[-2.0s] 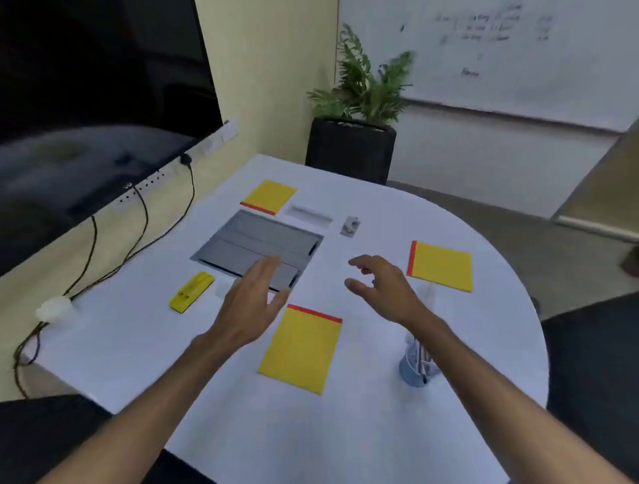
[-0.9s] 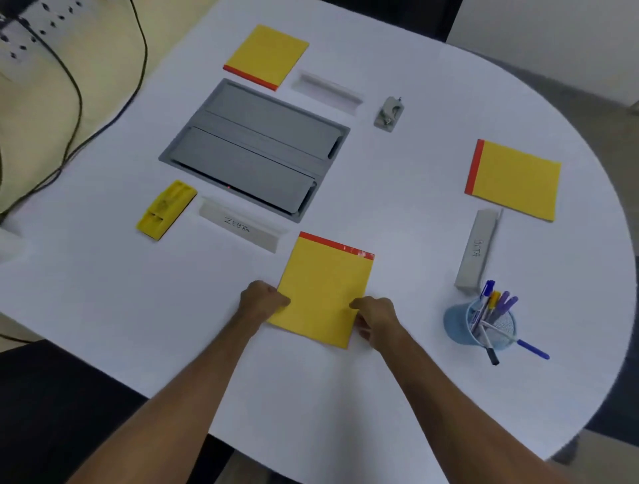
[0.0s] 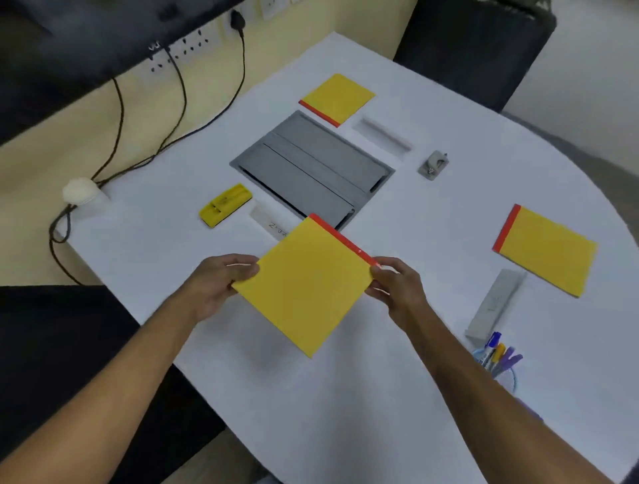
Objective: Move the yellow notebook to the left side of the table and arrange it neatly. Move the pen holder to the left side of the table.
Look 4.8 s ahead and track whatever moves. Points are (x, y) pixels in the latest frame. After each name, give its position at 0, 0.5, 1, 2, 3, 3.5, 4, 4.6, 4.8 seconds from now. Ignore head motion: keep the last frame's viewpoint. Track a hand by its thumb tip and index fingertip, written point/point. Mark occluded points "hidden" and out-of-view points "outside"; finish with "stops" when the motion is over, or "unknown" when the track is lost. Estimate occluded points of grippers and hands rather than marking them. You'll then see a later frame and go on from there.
yellow notebook with red binding: (308, 282) (222, 196) (181, 181) stops
yellow plastic board duster: (226, 205) (226, 205) (226, 205) (222, 208) (222, 142) (209, 140) stops
left hand: (258, 270)/(259, 263) (186, 224)/(186, 211) (147, 201)/(144, 195) (146, 195)/(137, 191) (203, 187)/(192, 175) (204, 187)/(192, 175) (204, 187)/(194, 175) (287, 248)/(286, 238) (324, 294)/(323, 285)
right hand: (373, 272)/(370, 265) (276, 187)/(274, 178) (220, 169)/(220, 164) (211, 203)/(207, 184) (216, 147)/(225, 136) (200, 144)/(214, 139) (234, 151)/(245, 141) (302, 268)/(302, 258) (343, 328)/(343, 318)

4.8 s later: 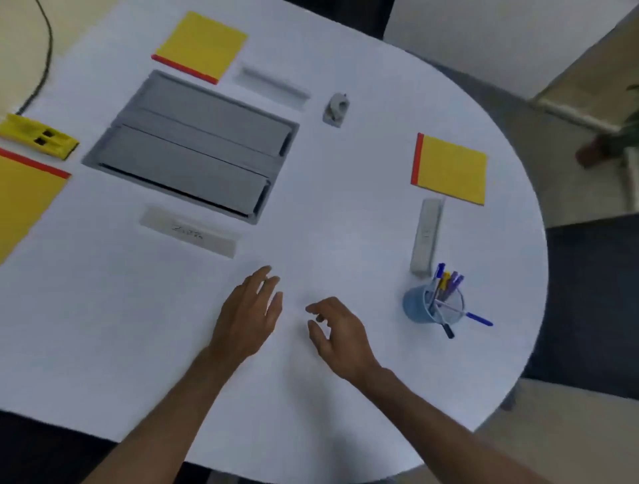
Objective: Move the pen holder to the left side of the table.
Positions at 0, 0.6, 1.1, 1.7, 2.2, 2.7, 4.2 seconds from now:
blue pen holder with pens: (433, 303) (433, 303) (442, 304) (387, 292) (271, 248) (137, 177) (39, 89)
left hand: (279, 293)/(273, 282) (365, 331)/(348, 286) (363, 330)/(349, 288) (353, 322)/(339, 284) (203, 271)/(172, 245) (100, 229)/(68, 206) (100, 193)/(72, 176)
right hand: (312, 322)/(307, 311) (413, 321)/(451, 309) (426, 311)/(459, 297) (372, 309)/(400, 276) (254, 272)/(279, 221) (125, 203)/(141, 155) (27, 101)/(49, 73)

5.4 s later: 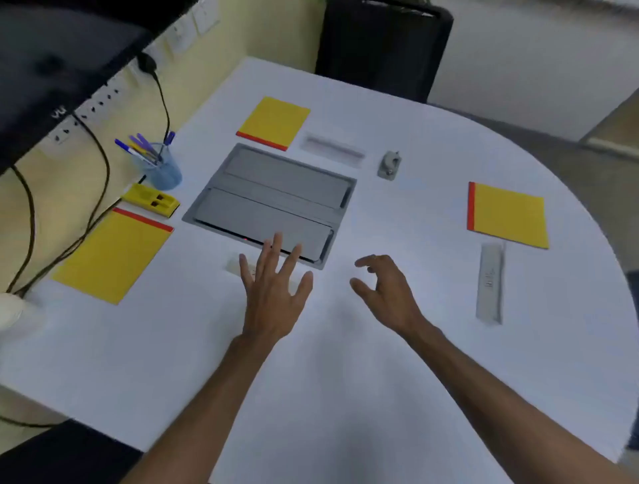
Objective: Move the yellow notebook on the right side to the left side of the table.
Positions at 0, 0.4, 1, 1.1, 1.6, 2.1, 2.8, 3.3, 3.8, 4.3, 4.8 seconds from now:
left hand: (310, 276)/(300, 250) (514, 413)/(498, 358) outside outside outside outside outside outside outside outside outside
right hand: (354, 284)/(357, 269) (576, 442)/(573, 403) outside outside outside outside outside outside outside outside outside/(622, 63)

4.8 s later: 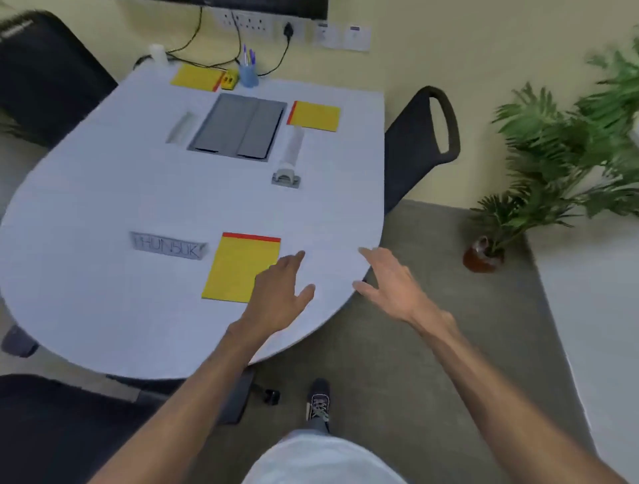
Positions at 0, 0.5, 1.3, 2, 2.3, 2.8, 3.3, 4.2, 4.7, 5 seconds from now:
yellow notebook with red binding: (240, 266) (240, 266) (241, 269) (243, 272) (229, 276) (167, 403) outside outside outside outside
left hand: (312, 283)/(300, 249) (246, 267)/(204, 245) (242, 278)/(240, 289) (250, 301)/(243, 299) (227, 307)/(211, 310) outside outside unknown
right hand: (357, 280)/(364, 247) (275, 245)/(270, 220) (268, 246)/(263, 234) (272, 232)/(262, 230) (255, 226)/(242, 226) (157, 320)/(137, 330) outside outside outside outside

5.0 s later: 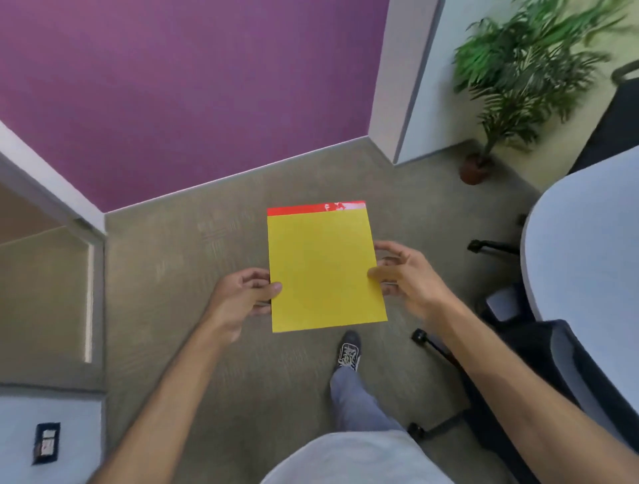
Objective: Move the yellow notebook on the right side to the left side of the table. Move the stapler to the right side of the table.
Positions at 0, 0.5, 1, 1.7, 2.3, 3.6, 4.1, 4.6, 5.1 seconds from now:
yellow notebook with red binding: (324, 265) (404, 161) (468, 120) (621, 97) outside outside outside outside outside
left hand: (281, 288)/(278, 280) (373, 157)/(375, 151) (443, 101)/(444, 99) (597, 49)/(606, 47) outside outside outside outside outside
right hand: (370, 277)/(361, 251) (443, 170)/(440, 161) (502, 119)/(504, 110) (638, 91)/outside outside outside outside outside outside

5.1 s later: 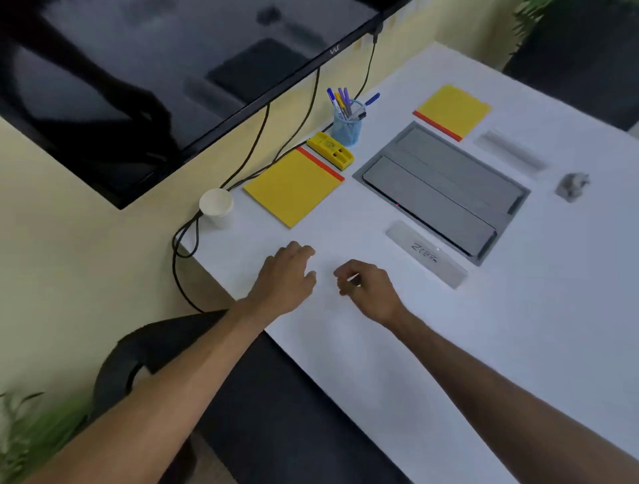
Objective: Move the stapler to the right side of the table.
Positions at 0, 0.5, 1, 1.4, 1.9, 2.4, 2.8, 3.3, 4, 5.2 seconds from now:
left hand: (313, 269)/(311, 249) (437, 416)/(430, 348) outside unknown
right hand: (344, 283)/(338, 280) (482, 439)/(487, 389) outside unknown

